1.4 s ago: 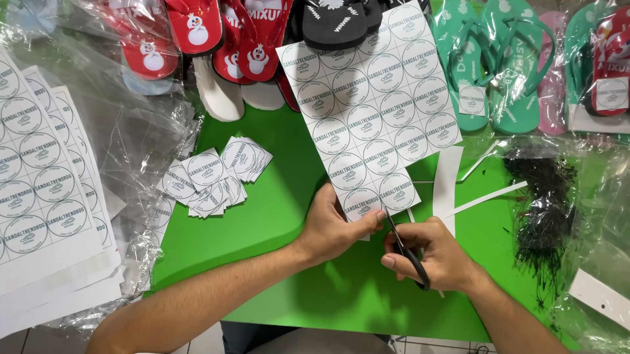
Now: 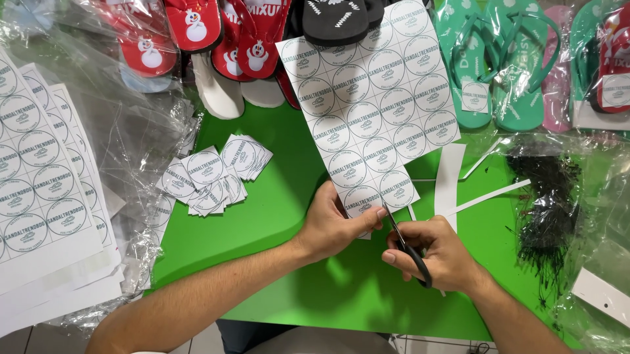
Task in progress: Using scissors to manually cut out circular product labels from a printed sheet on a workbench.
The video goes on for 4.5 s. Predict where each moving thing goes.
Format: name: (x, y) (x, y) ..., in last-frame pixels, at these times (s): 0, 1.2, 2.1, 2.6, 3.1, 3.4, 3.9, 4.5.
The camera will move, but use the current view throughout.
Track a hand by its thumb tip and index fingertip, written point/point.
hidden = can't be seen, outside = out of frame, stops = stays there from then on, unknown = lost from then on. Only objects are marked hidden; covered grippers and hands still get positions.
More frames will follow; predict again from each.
left hand: (385, 210)/(379, 211) (377, 203)/(368, 187) (379, 203)/(368, 190) (379, 205)/(372, 195) (382, 206)/(373, 198) (381, 206)/(373, 195) (382, 207)/(375, 196) (378, 201)/(370, 202)

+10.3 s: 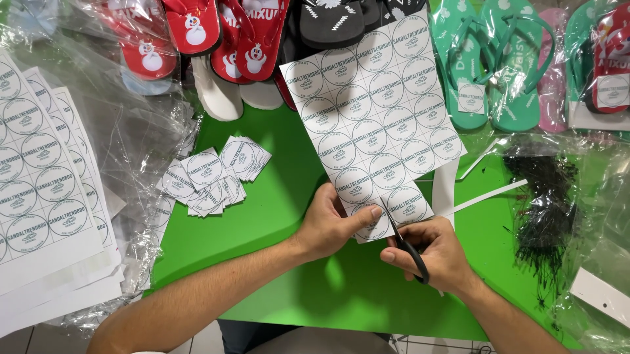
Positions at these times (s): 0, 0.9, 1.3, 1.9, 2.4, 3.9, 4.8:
printed sheet of circular labels: (373, 120) (373, 122) (385, 135) (419, 187) (438, 170) (432, 161) (430, 166)
black-handled scissors: (403, 241) (399, 251) (430, 312) (440, 241) (429, 204) (410, 232) (406, 231)
left hand: (379, 209)/(377, 200) (374, 209)/(374, 194) (362, 206)/(366, 194) (357, 193)/(367, 161) (381, 193)/(374, 166) (372, 184)/(360, 158) (379, 194)/(375, 188)
right hand: (380, 255)/(394, 260) (379, 273)/(389, 272) (431, 344)/(411, 328) (429, 260)/(415, 251) (410, 215)/(411, 217) (392, 243)/(393, 250) (390, 240)/(390, 249)

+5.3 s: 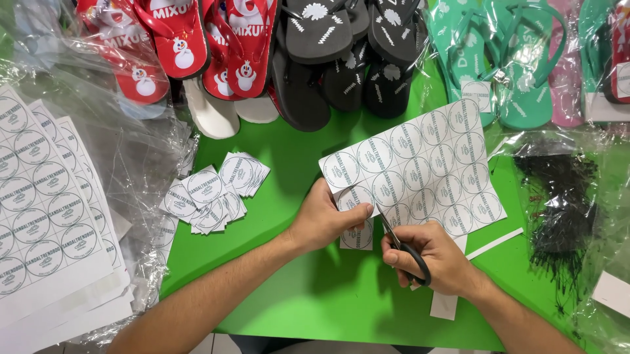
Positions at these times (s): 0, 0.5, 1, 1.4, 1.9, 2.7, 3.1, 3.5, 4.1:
left hand: (372, 206)/(367, 200) (372, 207)/(365, 200) (371, 207)/(365, 197) (372, 207)/(367, 191) (372, 211)/(368, 198) (372, 211)/(369, 198) (373, 213)/(365, 208) (374, 215)/(367, 207) (377, 217)/(367, 215)

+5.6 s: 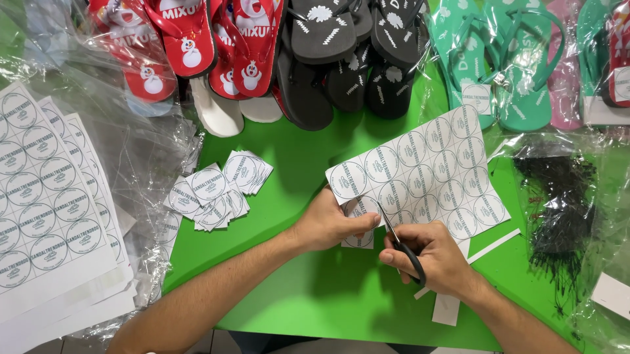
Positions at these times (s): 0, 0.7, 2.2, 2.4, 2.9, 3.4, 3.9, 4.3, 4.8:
printed sheet of circular labels: (425, 181) (426, 183) (428, 185) (429, 186) (430, 186) (430, 187) (431, 188) stops
left hand: (377, 216)/(375, 206) (379, 220)/(373, 214) (379, 221)/(379, 212) (380, 221)/(375, 219) stops

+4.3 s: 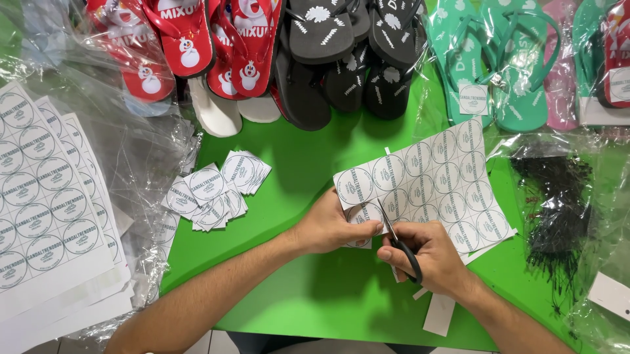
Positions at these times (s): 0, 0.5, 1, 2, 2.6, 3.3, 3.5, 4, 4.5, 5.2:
printed sheet of circular labels: (428, 191) (429, 192) (431, 194) (430, 196) (432, 198) (431, 200) (430, 200) (433, 201) (432, 195) (439, 201)
square label with round logo: hidden hidden (365, 219) (368, 219) (366, 222) (358, 233) stops
left hand: (380, 225)/(379, 219) (380, 224)/(378, 219) (379, 223)/(380, 211) (365, 191)/(360, 189) (364, 191)/(354, 195) (365, 189)/(358, 191) (364, 189)/(357, 192) (366, 192)/(354, 191) (361, 191)/(354, 178) (367, 194)/(356, 180)
right hand: (377, 252)/(387, 260) (378, 251)/(389, 259) (379, 251)/(388, 258) (377, 250)/(390, 259) (374, 254)/(392, 261) (372, 264)/(388, 265) (375, 257)/(388, 260) stops

